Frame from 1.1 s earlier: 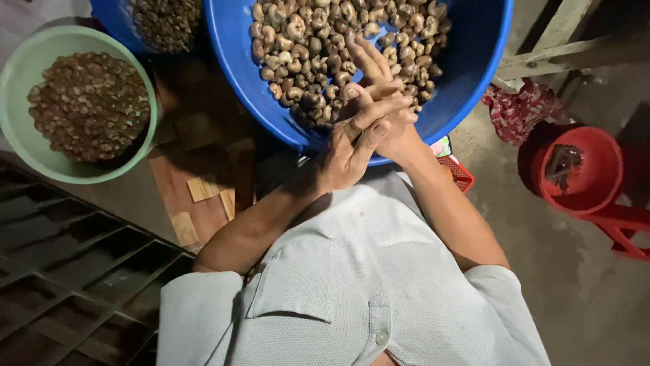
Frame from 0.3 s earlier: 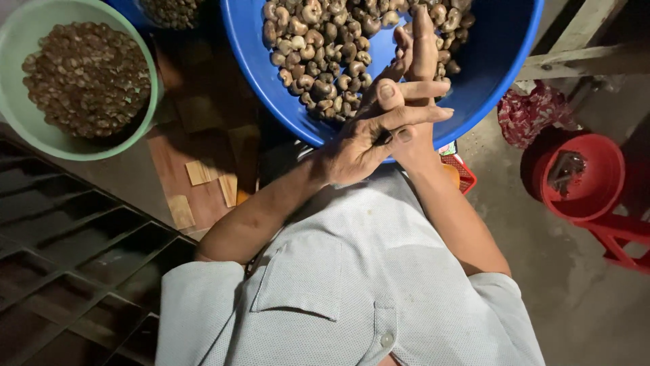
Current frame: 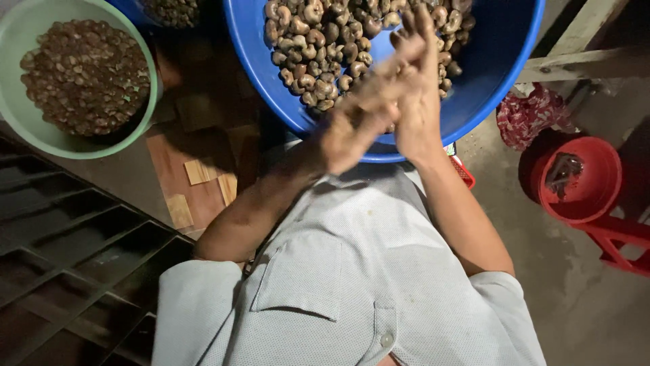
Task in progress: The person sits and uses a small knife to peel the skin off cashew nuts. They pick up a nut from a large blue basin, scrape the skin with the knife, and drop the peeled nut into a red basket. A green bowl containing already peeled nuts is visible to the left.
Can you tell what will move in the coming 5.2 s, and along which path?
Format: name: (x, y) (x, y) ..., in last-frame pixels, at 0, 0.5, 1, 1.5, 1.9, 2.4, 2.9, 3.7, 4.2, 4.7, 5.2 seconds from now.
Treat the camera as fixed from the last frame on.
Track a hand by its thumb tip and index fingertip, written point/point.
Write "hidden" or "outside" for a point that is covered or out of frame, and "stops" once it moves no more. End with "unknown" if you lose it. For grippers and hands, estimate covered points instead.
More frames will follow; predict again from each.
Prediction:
small knife: hidden hidden (285, 38) (342, 71) (342, 80) (343, 77) (342, 82) (346, 87) (336, 84) stops
cashew nut: hidden hidden hidden (393, 44) (400, 65) (411, 55) (403, 61) (400, 66) (397, 70) (401, 63) (398, 70)
left hand: (395, 108)/(412, 69) (297, 3)/(324, 18) outside/(318, 9) (376, 54)/(394, 43) (387, 69)/(402, 59) (389, 70)/(403, 62) (387, 70)/(399, 61) (393, 82)/(404, 73) (385, 74)/(398, 64) (381, 69)/(395, 59) (387, 73)/(400, 65)
right hand: (407, 68)/(426, 10) (330, 46)/(332, 26) (350, 31)/(357, 22) (399, 54)/(400, 47) (404, 73)/(408, 64) (412, 70)/(412, 61) (394, 77)/(402, 40) (390, 82)/(399, 50) (388, 83)/(394, 52) (410, 71)/(391, 51) (397, 80)/(397, 59)

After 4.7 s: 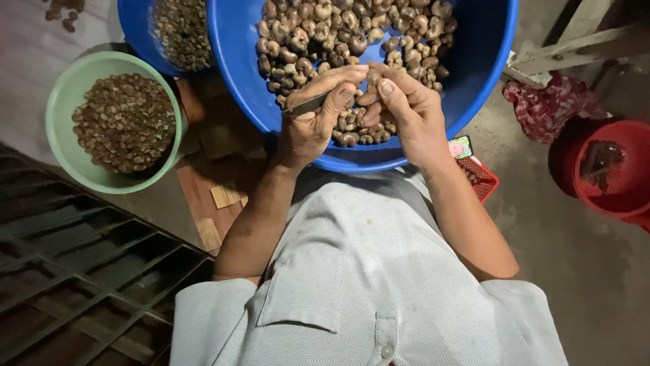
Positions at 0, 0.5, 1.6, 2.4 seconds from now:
cashew nut: (373, 78) (371, 85) (377, 83) (460, 74)
left hand: (348, 87)/(363, 76) (353, 91)/(368, 81) (361, 98)/(374, 89) (357, 90)/(366, 85)
right hand: (380, 85)/(364, 68) (370, 95)/(370, 75) (377, 96)/(386, 58) (456, 80)/(500, 45)

